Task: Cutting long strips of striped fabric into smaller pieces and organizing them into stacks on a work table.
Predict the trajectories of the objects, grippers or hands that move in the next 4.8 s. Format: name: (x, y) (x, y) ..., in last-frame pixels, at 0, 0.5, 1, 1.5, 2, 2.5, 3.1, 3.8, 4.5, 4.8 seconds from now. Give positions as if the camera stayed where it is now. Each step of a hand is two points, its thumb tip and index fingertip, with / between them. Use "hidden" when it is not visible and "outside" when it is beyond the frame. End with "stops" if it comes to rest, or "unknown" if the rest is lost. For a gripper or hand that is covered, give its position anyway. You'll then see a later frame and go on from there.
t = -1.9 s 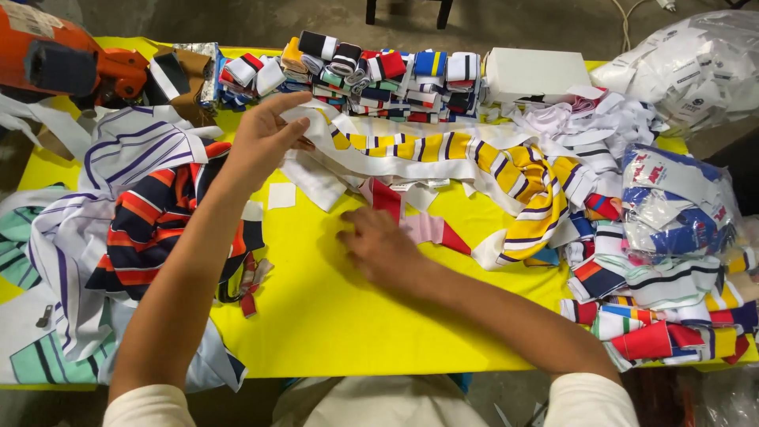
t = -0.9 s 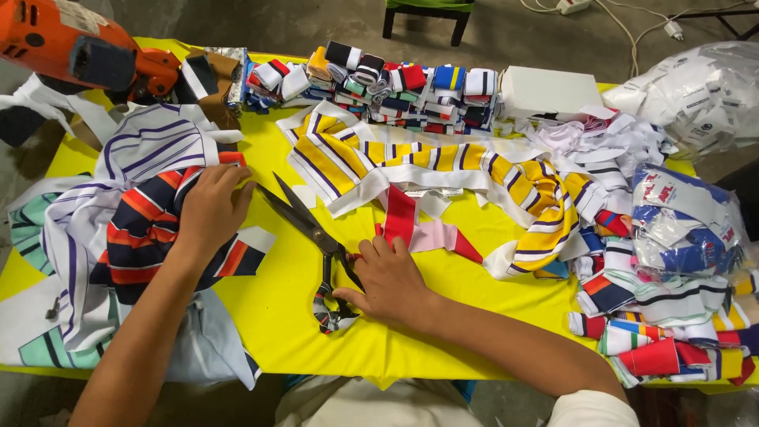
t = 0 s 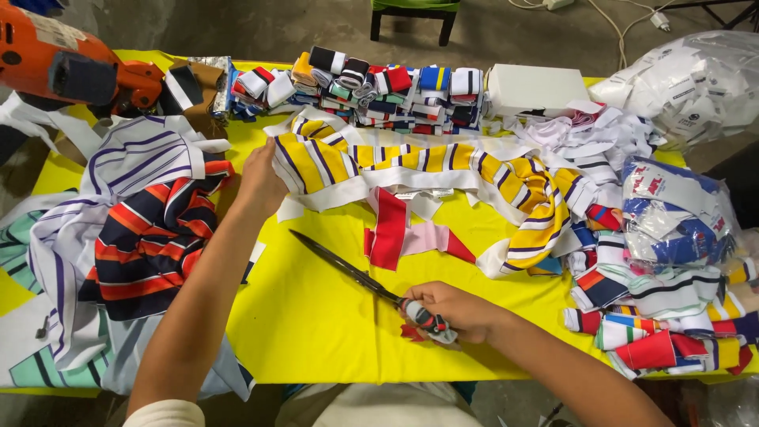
yellow, white and purple striped fabric: (448, 166) (450, 166) (454, 166) (459, 164) (459, 151) (463, 148) (445, 143) (446, 149) (449, 155) (453, 153)
large black tailor's scissors: (389, 298) (422, 311) (419, 320) (414, 267) (406, 257) (408, 229) (388, 217) (389, 204) (379, 215) (387, 214)
left hand: (272, 140)/(263, 149) (300, 198)/(280, 198) (306, 151)/(296, 164) (358, 121)/(339, 116) (337, 87)/(300, 76) (371, 101)/(340, 83) (343, 132)/(324, 66) (367, 143)/(321, 93) (303, 83)/(297, 95) (323, 72)/(316, 79)
right hand: (406, 319)/(400, 314) (453, 340)/(450, 359) (433, 329)/(436, 352) (426, 284)/(410, 304) (431, 288)/(400, 297) (413, 261)/(390, 262) (412, 270)/(382, 248) (388, 252)/(385, 235) (378, 237)/(374, 241) (371, 258)/(376, 259)

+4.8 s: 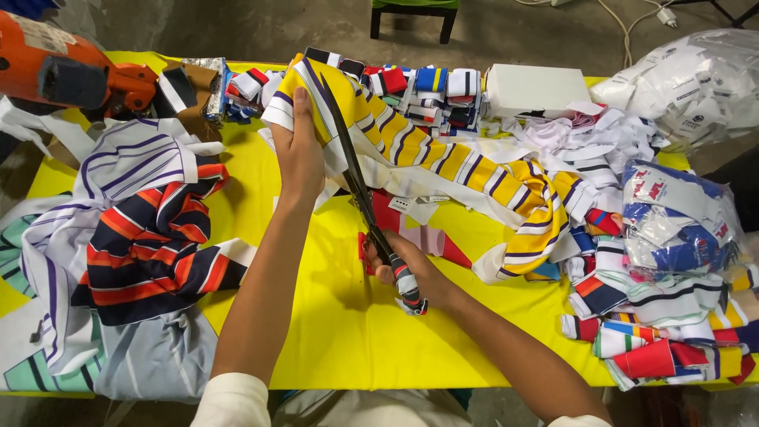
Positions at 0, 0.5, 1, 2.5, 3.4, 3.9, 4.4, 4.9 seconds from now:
yellow, white and purple striped fabric: (441, 161) (442, 161) (440, 159) (441, 159) (440, 159) (440, 164) (445, 166) (458, 169)
large black tailor's scissors: (371, 225) (375, 227) (375, 226) (378, 228) (378, 227) (391, 229) (392, 272) (393, 273)
left hand: (309, 77)/(304, 83) (305, 77)/(301, 85) (300, 74)/(298, 79) (299, 84)/(297, 82) (298, 81)/(297, 82) (300, 89)/(308, 89) (310, 110)/(302, 100) (374, 136)/(367, 123)
right hand: (362, 265)/(368, 265) (375, 269)/(375, 261) (377, 265)/(378, 264) (374, 261)/(384, 267) (377, 261)/(384, 267) (394, 266)/(402, 271) (447, 306)/(431, 268) (417, 175)/(411, 160)

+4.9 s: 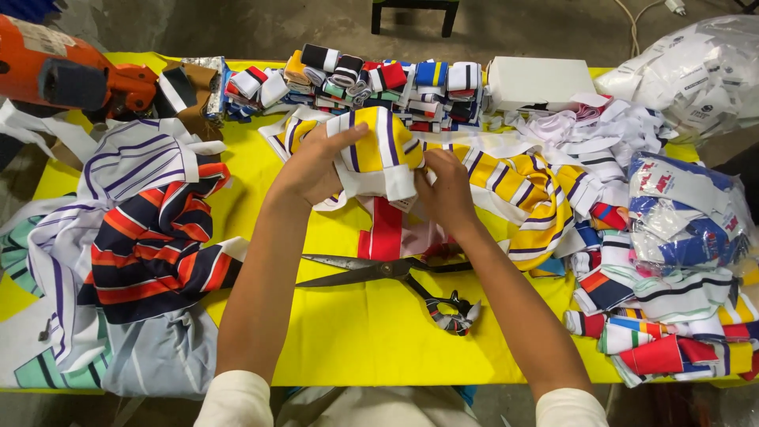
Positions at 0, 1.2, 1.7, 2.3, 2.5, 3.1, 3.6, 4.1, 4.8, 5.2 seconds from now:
yellow, white and purple striped fabric: (457, 164) (450, 166) (449, 165) (446, 163) (440, 163) (442, 161) (441, 154) (429, 161) (431, 158) (436, 161)
large black tailor's scissors: (393, 269) (394, 270) (401, 254) (432, 271) (427, 286) (414, 270) (392, 234) (378, 214) (367, 219) (375, 217)
left hand: (370, 131)/(363, 119) (352, 157)/(320, 124) (346, 131)/(315, 146) (316, 101)/(318, 104) (326, 100)/(321, 95) (346, 106)/(340, 91) (324, 99)/(306, 74) (302, 84)/(310, 79) (289, 87)/(304, 84) (318, 97)/(319, 85)
right hand: (416, 170)/(409, 155) (448, 302)/(429, 265) (454, 277)/(434, 251) (460, 300)/(446, 306) (452, 296)/(431, 314) (427, 283)/(409, 293) (394, 255)/(383, 261) (369, 257)/(371, 244) (360, 263)/(366, 253) (374, 261)/(366, 260)

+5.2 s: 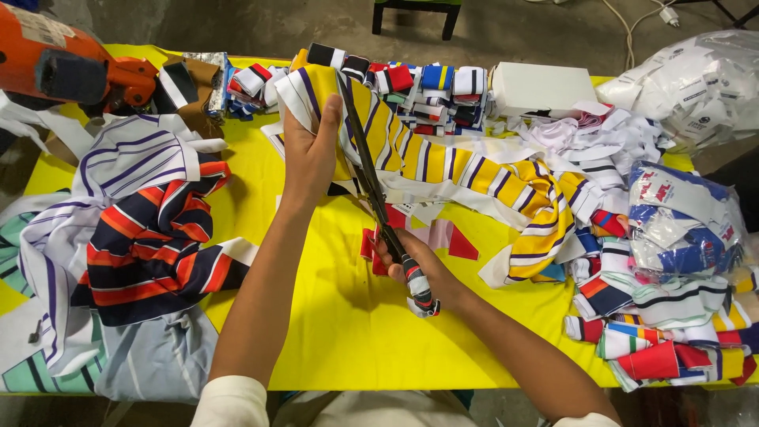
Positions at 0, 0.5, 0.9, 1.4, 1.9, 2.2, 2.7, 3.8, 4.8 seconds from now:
left hand: (335, 99)/(335, 86) (350, 114)/(337, 91) (332, 96)/(329, 103) (318, 93)/(328, 97) (334, 107)/(332, 101) (334, 101)/(308, 80) (344, 103)/(325, 84) (328, 100)/(292, 74) (326, 108)/(287, 75)
right hand: (380, 265)/(372, 263) (376, 249)/(363, 235) (396, 238)/(378, 229) (380, 242)/(375, 236) (375, 271)/(370, 240) (383, 254)/(374, 241) (391, 233)/(375, 233) (388, 239)/(377, 253) (390, 241)/(381, 237)

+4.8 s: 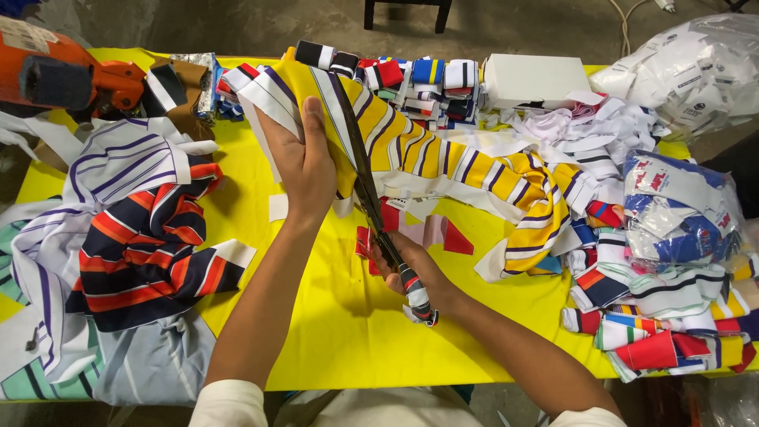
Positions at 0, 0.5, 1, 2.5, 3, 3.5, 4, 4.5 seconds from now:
large black tailor's scissors: (376, 224) (377, 224) (377, 224) (377, 224) (377, 224) (417, 257) (390, 280) (394, 278)
left hand: (311, 107)/(271, 73) (310, 111)/(261, 78) (304, 113)/(258, 80) (301, 107)/(271, 79) (298, 107)/(264, 76) (287, 88)/(272, 64) (295, 90)/(283, 65) (309, 85)/(296, 105)
right hand: (384, 239)/(374, 235) (370, 276)/(373, 257) (376, 270)/(380, 260) (372, 266)/(382, 265) (372, 266)/(384, 263) (415, 303)/(421, 280) (430, 312)/(422, 265) (429, 181)/(421, 176)

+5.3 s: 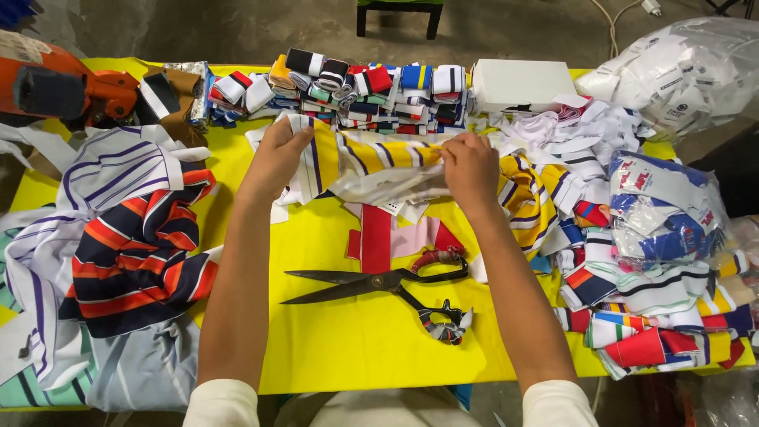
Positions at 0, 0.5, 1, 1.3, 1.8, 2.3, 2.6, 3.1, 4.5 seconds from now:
left hand: (307, 133)/(292, 125) (353, 163)/(341, 163) (343, 153)/(332, 144) (355, 159)/(358, 140) (317, 134)/(321, 134) (335, 138)/(329, 140) (320, 119)/(308, 134) (323, 134)/(315, 136) (316, 110)/(315, 114)
right hand: (446, 150)/(443, 148) (445, 167)/(445, 153) (452, 165)/(436, 158) (430, 181)/(423, 170) (445, 154)/(438, 132) (439, 309)/(421, 279) (439, 318)/(421, 274) (441, 301)/(425, 274) (411, 292)/(396, 310)

